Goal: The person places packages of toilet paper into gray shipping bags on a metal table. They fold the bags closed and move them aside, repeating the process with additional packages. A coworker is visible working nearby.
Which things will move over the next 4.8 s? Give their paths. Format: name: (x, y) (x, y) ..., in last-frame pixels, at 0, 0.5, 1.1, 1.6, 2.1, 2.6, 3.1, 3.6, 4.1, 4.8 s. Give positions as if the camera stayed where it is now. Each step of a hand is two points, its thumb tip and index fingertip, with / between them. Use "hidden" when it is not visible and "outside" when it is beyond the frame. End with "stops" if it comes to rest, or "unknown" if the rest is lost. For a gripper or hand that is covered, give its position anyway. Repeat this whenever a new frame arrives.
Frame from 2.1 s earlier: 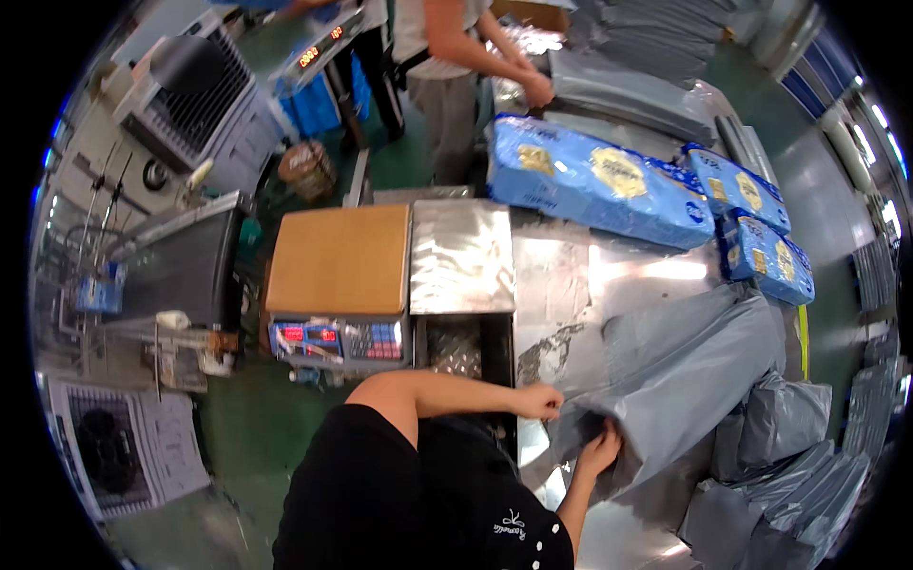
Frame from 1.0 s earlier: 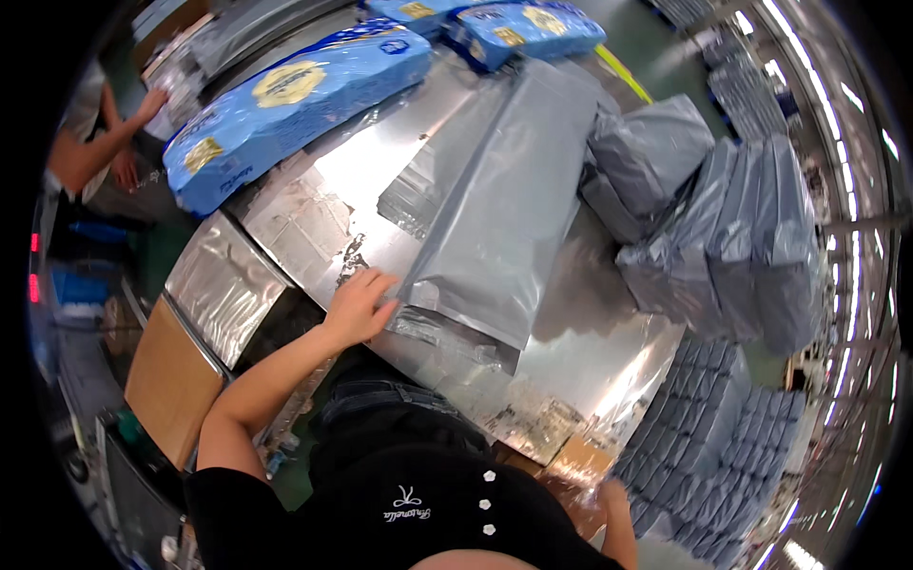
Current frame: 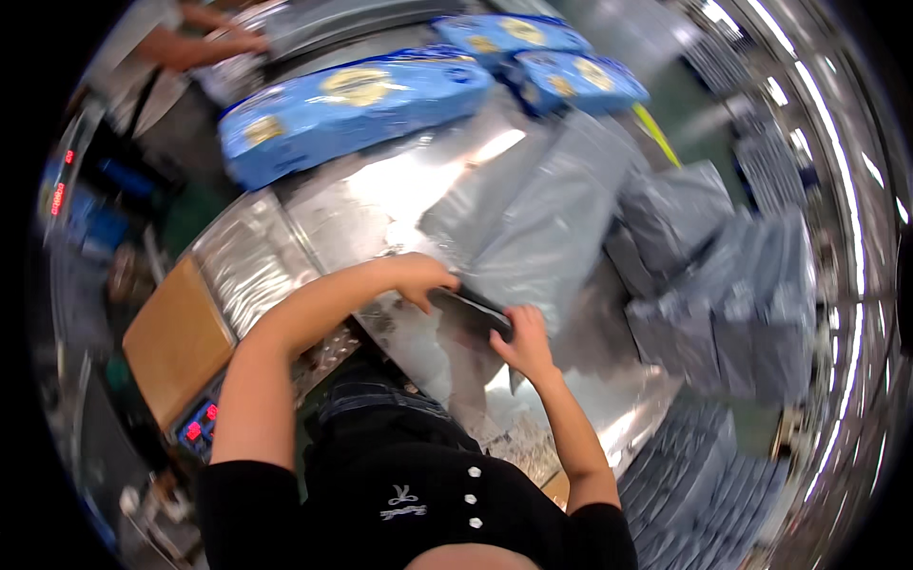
filled gray shipping bag: (549, 228) (569, 234) (579, 212) (702, 199) (706, 221) stops
blue toilet paper package: (354, 111) (354, 111) (354, 111) (354, 111) (354, 111) (372, 112) (369, 116) (429, 161) (597, 367) (526, 419)
left hand: (441, 311)/(448, 294) (450, 270)/(448, 258) (483, 239)/(482, 226) (637, 185)/(639, 170) (653, 222)/(645, 199) (309, 90)/(295, 77) (311, 99)/(283, 95) (394, 185)/(387, 125) (459, 282)/(477, 263) (470, 247)/(478, 244)
right hand: (504, 330)/(511, 314) (525, 376)/(538, 369) (568, 295)/(566, 282) (704, 308)/(708, 289) (669, 348)/(667, 355) (523, 277)/(522, 274) (389, 188)/(383, 194) (473, 176)/(453, 173) (587, 437)/(639, 401) (589, 499)/(583, 458)

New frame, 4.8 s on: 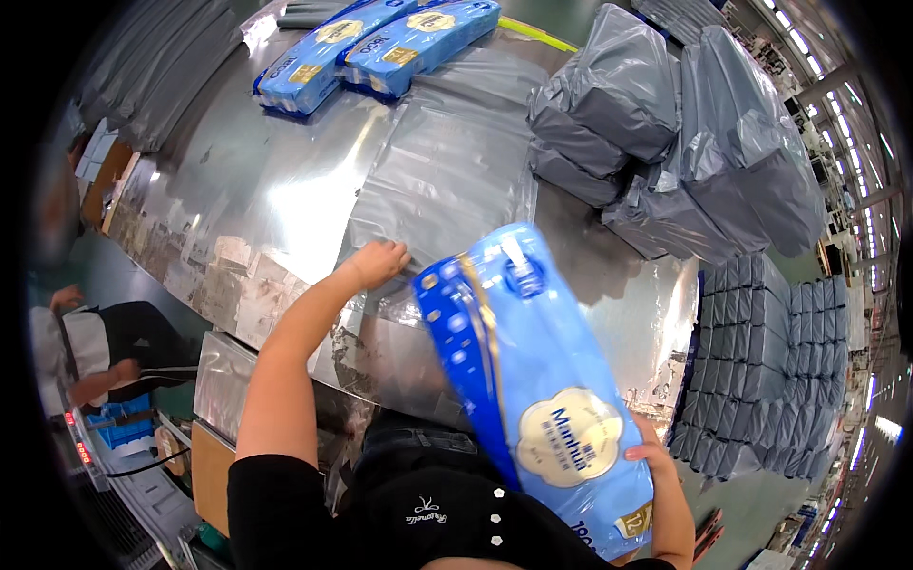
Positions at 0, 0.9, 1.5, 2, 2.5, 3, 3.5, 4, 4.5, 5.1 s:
blue toilet paper package: (539, 392) (472, 386) (517, 367) (482, 297) (443, 273) (443, 271) (443, 271) (424, 294) (417, 311) (422, 317)
gray shipping bag: (445, 192) (460, 178) (471, 159) (456, 127) (463, 121) (468, 106) (476, 133) (449, 138) stops
left hand: (393, 265)/(399, 256) (411, 224)/(395, 217) (412, 250)/(407, 249) (413, 217)/(410, 214) (418, 175)/(413, 157) (419, 125)/(411, 127) (413, 167)/(416, 162) (393, 193)/(394, 194) (374, 215)/(370, 216) (376, 186)/(374, 182)
right hand: (629, 456)/(610, 408) (562, 412)/(525, 388) (581, 414)/(549, 390) (535, 332)/(531, 309) (493, 150)/(514, 145) (499, 127)/(521, 113) (536, 185)/(540, 174) (511, 194)/(503, 196) (492, 220)/(498, 227) (502, 193)/(507, 189)

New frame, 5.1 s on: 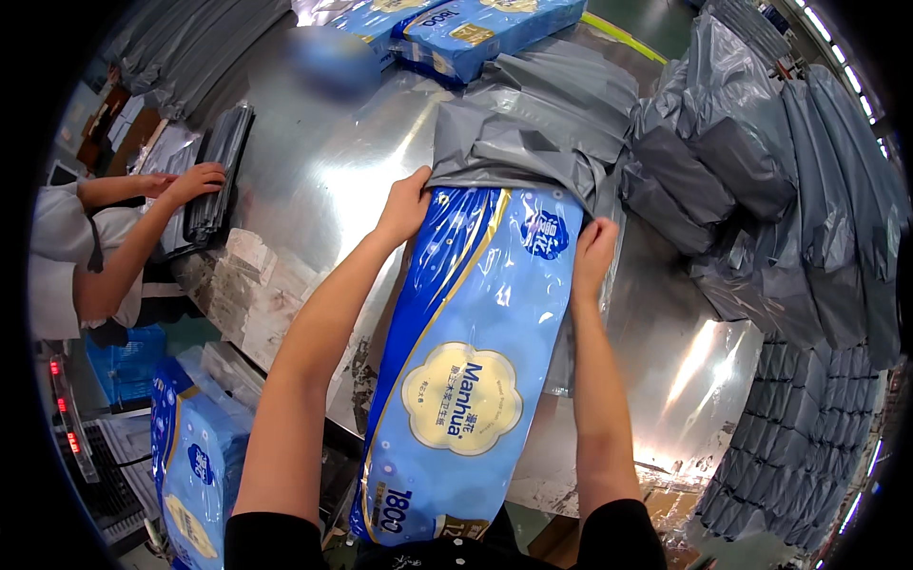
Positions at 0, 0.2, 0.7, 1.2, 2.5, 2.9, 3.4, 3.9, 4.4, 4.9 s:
blue toilet paper package: (468, 368) (468, 368) (457, 367) (456, 455) hidden hidden hidden hidden hidden hidden
gray shipping bag: (525, 142) (528, 157) (521, 156) (516, 297) (529, 265) (522, 251) (536, 238) (525, 233) (531, 190) (745, 64)
left hand: (431, 193)/(429, 187) (445, 193)/(448, 186) (417, 261)/(419, 252) (389, 446)/(382, 436) (390, 429)/(395, 423) (450, 399)/(460, 391) (425, 401)/(422, 379) (390, 340)/(387, 340) (398, 297)/(393, 262) (698, 6)/outside
right hand: (589, 225)/(595, 221) (576, 245)/(589, 236) (554, 306)/(557, 308) (524, 475)/(537, 473) (634, 524)/(634, 521) (489, 457)/(487, 445) (534, 382)/(540, 370) (547, 426)/(552, 417) (585, 321)/(603, 266) (895, 258)/(891, 218)

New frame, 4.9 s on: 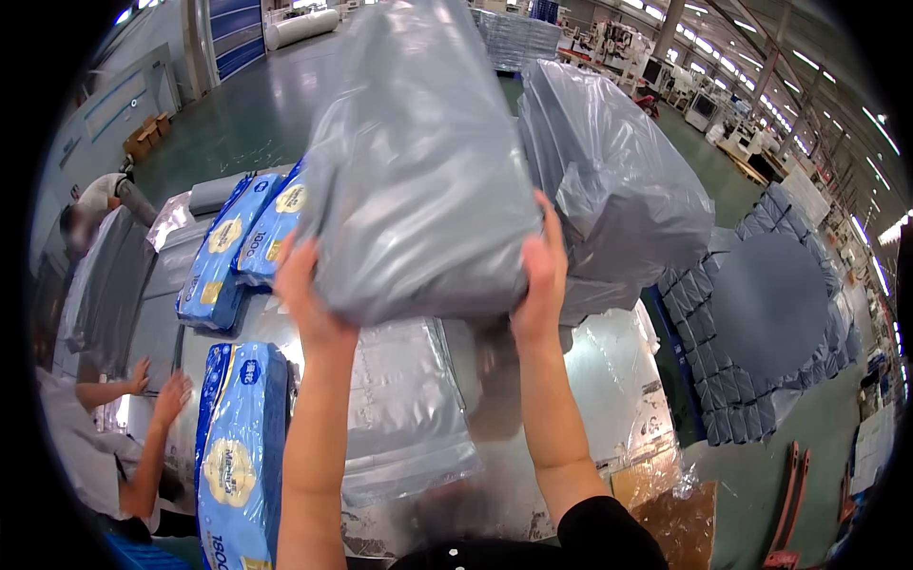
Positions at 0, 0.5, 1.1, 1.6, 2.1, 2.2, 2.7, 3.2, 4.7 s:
gray shipping bag: (417, 171) hidden hidden hidden (475, 166) stops
blue toilet paper package: hidden hidden outside (379, 488) (556, 497) (557, 500) (471, 547) (427, 454) hidden
gray shipping bag: (402, 406) (402, 406) (402, 406) (402, 406) (379, 395) (383, 391) (374, 384) (350, 315) (376, 381)
left hand: (303, 254)/(305, 232) (240, 477)/(238, 474) outside (373, 508)/(376, 507) (376, 471)/(373, 454) (383, 475)/(378, 459) (358, 447)/(348, 444) (339, 399)/(336, 392) (398, 527)/(395, 533)
right hand: (516, 249)/(536, 196) (413, 373)/(412, 362) outside (574, 472)/(580, 392) (607, 492)/(604, 438) (626, 493)/(607, 454) (521, 491)/(509, 494) (467, 401)/(461, 397) (412, 485)/(409, 471)

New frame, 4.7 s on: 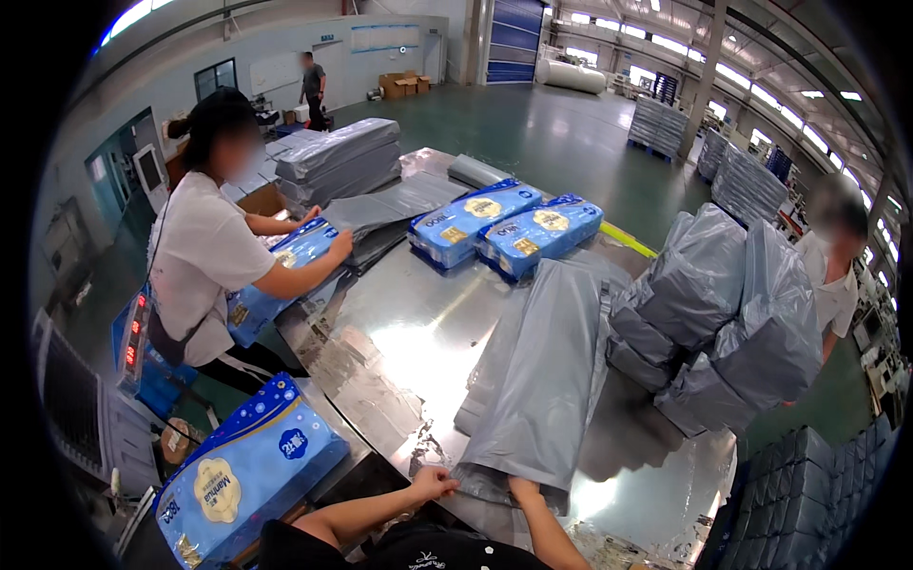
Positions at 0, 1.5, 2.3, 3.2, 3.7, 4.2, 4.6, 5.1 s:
gray shipping bag: (542, 378) (540, 386) (537, 363) (574, 328) (720, 223) hidden hidden hidden
blue toilet paper package: (245, 473) (245, 473) (245, 473) (245, 473) (245, 473) (252, 484) (337, 454) (671, 326)
left hand: (462, 485)/(453, 488) (486, 465)/(499, 461) (481, 426)/(479, 415) (481, 383)/(483, 362) (671, 231)/(667, 229) (231, 410)/(223, 410) (295, 401)/(285, 416) (528, 381)/(532, 391)
right hand: (503, 465)/(508, 454) (502, 509)/(505, 503) (538, 501)/(549, 474) (602, 399)/(611, 373) (770, 282)/(759, 277) (522, 450)/(520, 448) (373, 489)/(376, 460) (633, 469)/(706, 408)

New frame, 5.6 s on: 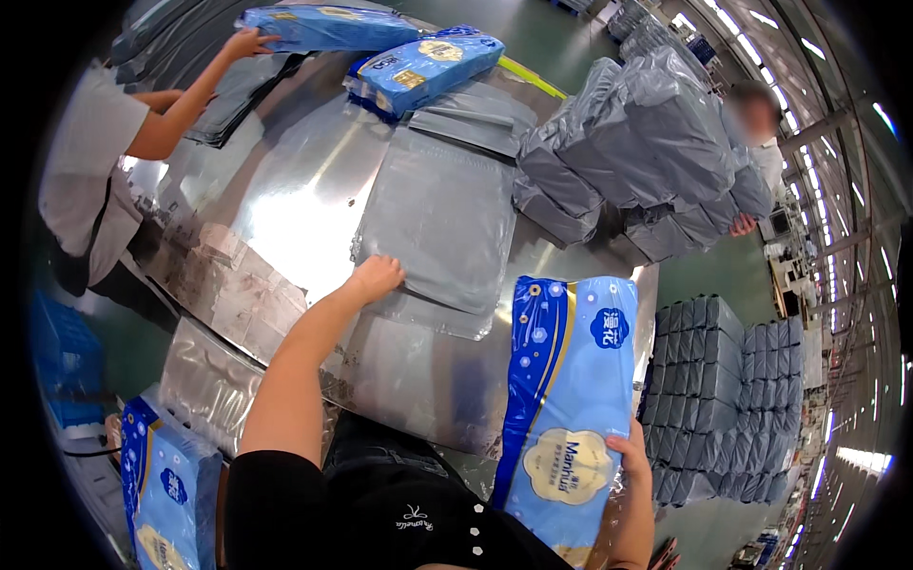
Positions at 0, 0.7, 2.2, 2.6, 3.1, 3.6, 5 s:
blue toilet paper package: (568, 420) (498, 392) (578, 365) stops
gray shipping bag: (439, 221) (450, 200) (569, 514) hidden hidden hidden hidden
blue toilet paper package: (168, 492) (168, 492) (168, 492) (168, 492) (210, 436) (591, 200) (448, 289)
gray shipping bag: hidden hidden (431, 232) (431, 232) (431, 232) hidden (462, 131)
left hand: (388, 282)/(393, 274) (384, 226)/(383, 218) (384, 191)/(389, 181) (113, 281)/(110, 271) (185, 336)/(179, 368) (404, 55)/(365, 80) (399, 178)/(399, 170)
right hand: (606, 441)/(609, 404) (547, 377)/(522, 371) (573, 517)/(579, 518) (385, 411)/(384, 405) (285, 480)/(269, 452) (645, 267)/(604, 193) (510, 195)/(520, 187)

